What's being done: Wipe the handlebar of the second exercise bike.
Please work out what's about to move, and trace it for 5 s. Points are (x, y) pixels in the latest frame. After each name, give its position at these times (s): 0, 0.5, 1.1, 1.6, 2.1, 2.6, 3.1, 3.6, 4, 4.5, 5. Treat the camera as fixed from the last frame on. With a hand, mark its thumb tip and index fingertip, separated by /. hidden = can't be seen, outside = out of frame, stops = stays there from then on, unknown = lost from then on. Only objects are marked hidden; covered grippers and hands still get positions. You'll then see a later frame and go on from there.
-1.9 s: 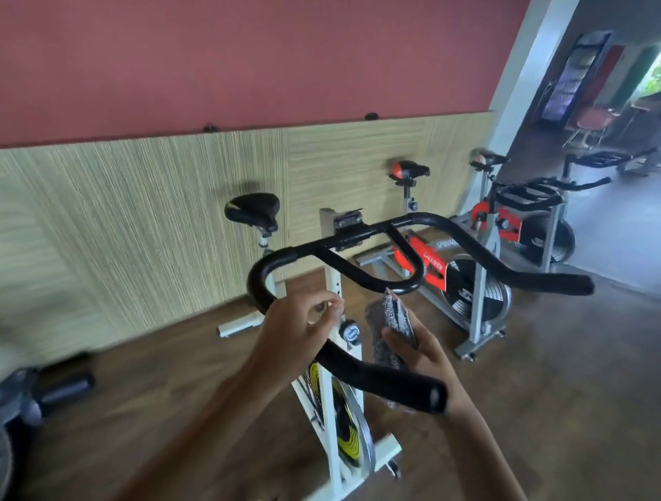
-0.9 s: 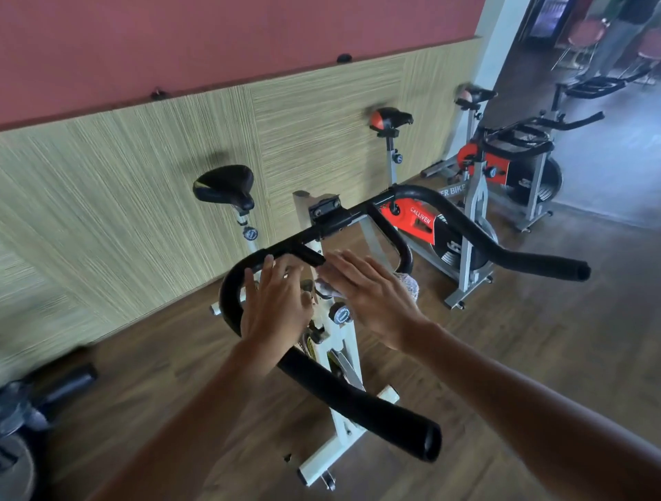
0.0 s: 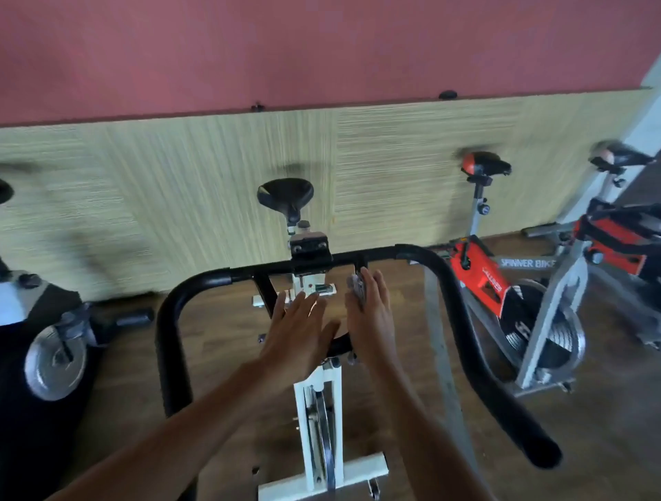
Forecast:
gray cleaning cloth: (356, 288) (374, 329) outside (596, 472) (540, 437) (486, 386) (454, 323) (445, 286) (449, 283) (441, 265) (416, 256)
left hand: (335, 316)/(324, 292) (349, 350)/(338, 319) outside (560, 459)/(538, 417) (536, 447)/(565, 413) (557, 456)/(522, 419) (489, 364)/(476, 348) (479, 338)/(464, 329) (467, 314)/(454, 296) (451, 289)/(447, 284) (452, 283)/(454, 282)
right hand: (352, 291)/(362, 267) (376, 331)/(372, 297) outside (587, 457)/(587, 410) (566, 449)/(514, 400) (497, 398)/(477, 372) (463, 317)/(443, 304) (451, 284)/(437, 276) (455, 280)/(438, 275) (445, 261)/(431, 264) (421, 254)/(408, 256)

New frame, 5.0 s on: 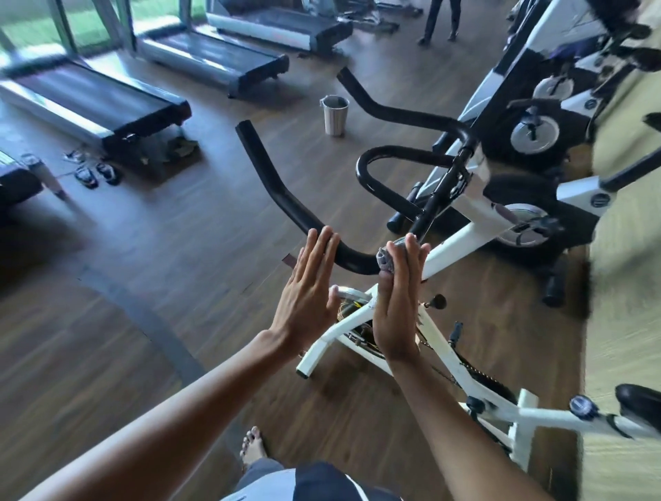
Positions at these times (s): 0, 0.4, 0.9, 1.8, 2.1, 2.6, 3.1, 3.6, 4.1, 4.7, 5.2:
gray cleaning cloth: (385, 259) (401, 254) (391, 242) (263, 120) (233, 132) (236, 136) (261, 167) (298, 222) (387, 252) (373, 258) (382, 256)
left hand: (334, 287)/(330, 236) (335, 287)/(330, 236) (323, 263)/(327, 232) (237, 148)/(250, 143) (240, 145)/(249, 141) (244, 146)/(252, 144) (243, 146)/(254, 145) (276, 195)/(272, 176) (284, 197)/(282, 178) (297, 201)/(281, 183) (295, 201)/(282, 182)
right hand: (385, 269)/(390, 245) (396, 260)/(400, 237) (387, 250)/(396, 224) (259, 117)/(263, 103) (236, 141)/(238, 112) (245, 153)/(237, 113) (275, 187)/(265, 145) (326, 233)/(298, 196) (321, 257)/(315, 228) (379, 262)/(362, 241) (391, 262)/(372, 243)

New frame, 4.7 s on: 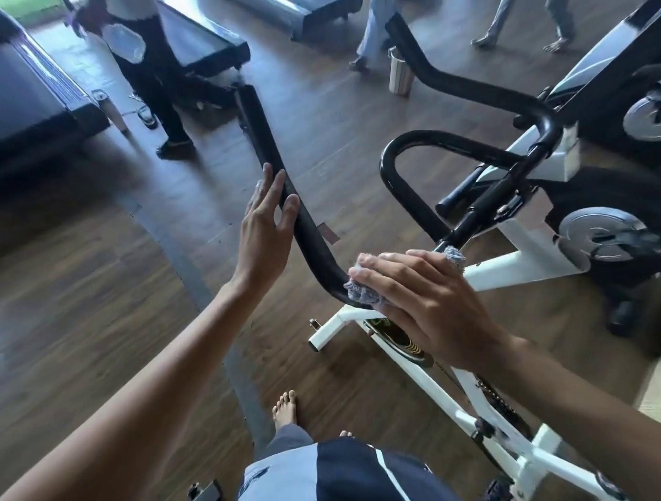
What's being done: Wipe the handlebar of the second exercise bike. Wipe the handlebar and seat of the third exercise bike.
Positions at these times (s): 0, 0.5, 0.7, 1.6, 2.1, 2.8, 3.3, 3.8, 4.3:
gray cleaning cloth: (366, 288) (378, 289) (388, 284) (154, 231) (146, 165) (254, 79) (275, 75) (280, 125) (281, 102)
left hand: (293, 196)/(281, 169) (291, 196)/(281, 169) (289, 196)/(280, 169) (104, 228)/(106, 205) (117, 158)/(124, 142) (258, 54)/(273, 47) (305, 68)/(318, 66) (305, 117)/(313, 127) (294, 108)/(289, 110)
right hand: (373, 294)/(356, 264) (388, 298)/(369, 269) (398, 297)/(378, 264) (138, 202)/(138, 185) (145, 139)/(155, 132) (270, 64)/(274, 59) (283, 60)/(299, 72) (280, 126)/(285, 134) (286, 100)/(275, 99)

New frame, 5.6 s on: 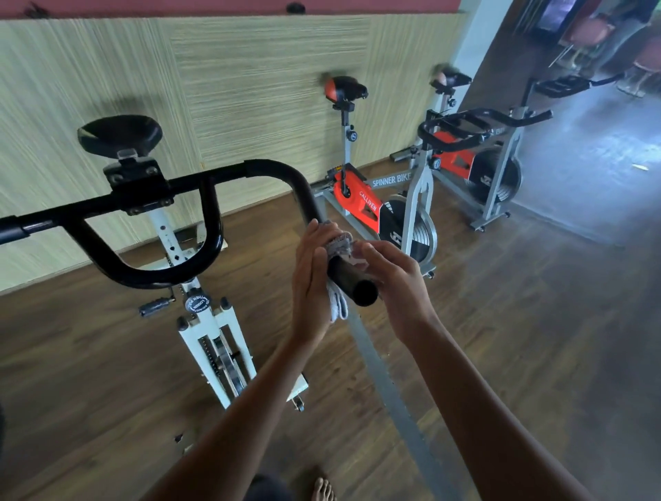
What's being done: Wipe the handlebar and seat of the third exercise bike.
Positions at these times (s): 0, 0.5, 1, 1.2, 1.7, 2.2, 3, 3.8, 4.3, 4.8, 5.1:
gray cleaning cloth: (340, 253) (321, 210) (305, 175) (290, 162) (280, 154) (249, 191) (253, 174) (417, 259) (361, 314) (354, 299) (347, 303)
left hand: (322, 247)/(344, 229) (305, 209)/(318, 197) (286, 176)/(297, 163) (278, 166)/(278, 154) (277, 157)/(272, 151) (213, 157)/(215, 154) (232, 203)/(221, 177) (351, 258)/(356, 249) (354, 276)/(359, 281) (362, 285)/(366, 272) (345, 299)/(362, 296)
right hand: (364, 249)/(351, 251) (335, 216)/(326, 215) (314, 195)/(311, 196) (311, 191)/(310, 193) (310, 192)/(309, 188) (238, 158)/(252, 158) (247, 141)/(248, 134) (429, 242)/(425, 209) (371, 312)/(383, 272) (349, 304)/(378, 285) (353, 298)/(377, 302)

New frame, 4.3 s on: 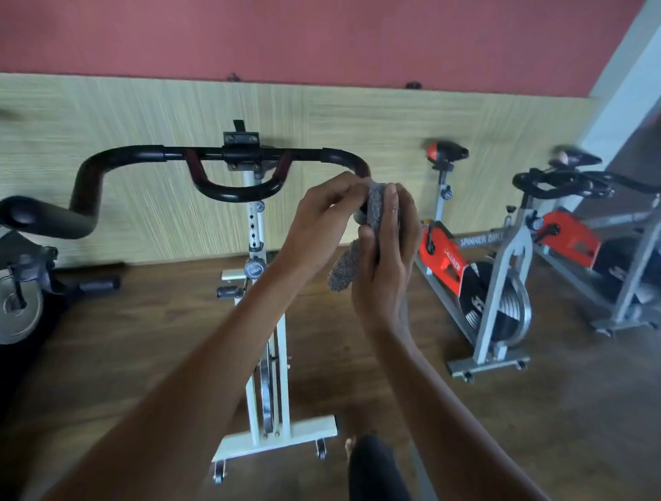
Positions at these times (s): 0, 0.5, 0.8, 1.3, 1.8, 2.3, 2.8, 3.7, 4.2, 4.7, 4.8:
gray cleaning cloth: (366, 227) (365, 219) (359, 226) (362, 212) (361, 225) (358, 188) (340, 163) (320, 155) (311, 150) (296, 210) (290, 232)
left hand: (365, 185)/(374, 204) (369, 189)/(382, 194) (349, 194)/(373, 215) (304, 217)/(311, 204) (284, 209)/(273, 183) (277, 185)/(270, 163) (272, 183)/(269, 162) (263, 183)/(267, 160) (263, 188)/(266, 162) (277, 219)/(270, 191) (268, 236)/(259, 209)
right hand: (374, 224)/(395, 189) (359, 223)/(386, 196) (368, 227)/(382, 212) (351, 210)/(358, 211) (351, 210)/(361, 239) (351, 171)/(368, 204) (342, 161)/(371, 167) (309, 162)/(317, 158) (297, 154)/(307, 147) (297, 206)/(307, 184) (292, 222)/(299, 199)

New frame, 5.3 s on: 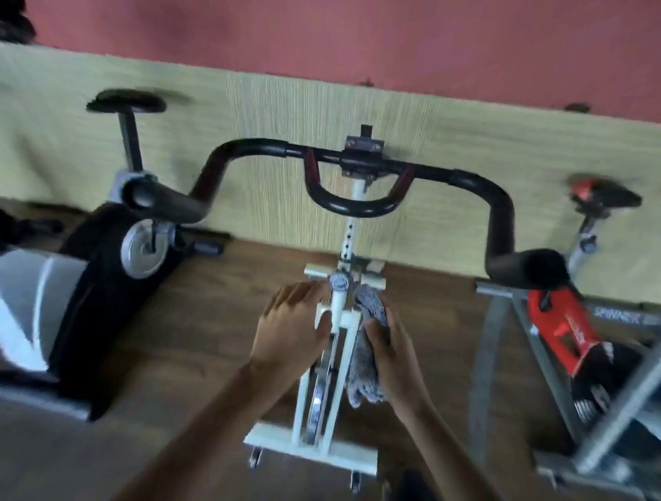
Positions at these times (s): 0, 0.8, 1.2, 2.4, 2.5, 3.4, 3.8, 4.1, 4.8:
gray cleaning cloth: (365, 341) outside outside (446, 164) (430, 163) (368, 174) (369, 173) (369, 170) (387, 161)
left hand: (325, 316)/(332, 283) outside outside (431, 170)/(423, 166) (412, 172)/(405, 169) (363, 178)/(363, 174) (362, 178)/(360, 174) (363, 178)/(361, 173) (378, 184)/(372, 167)
right hand: (369, 323)/(367, 301) outside outside (439, 156)/(432, 147) (423, 157)/(417, 147) (369, 184)/(366, 172) (369, 182)/(369, 167) (369, 180)/(367, 165) (390, 171)/(385, 157)

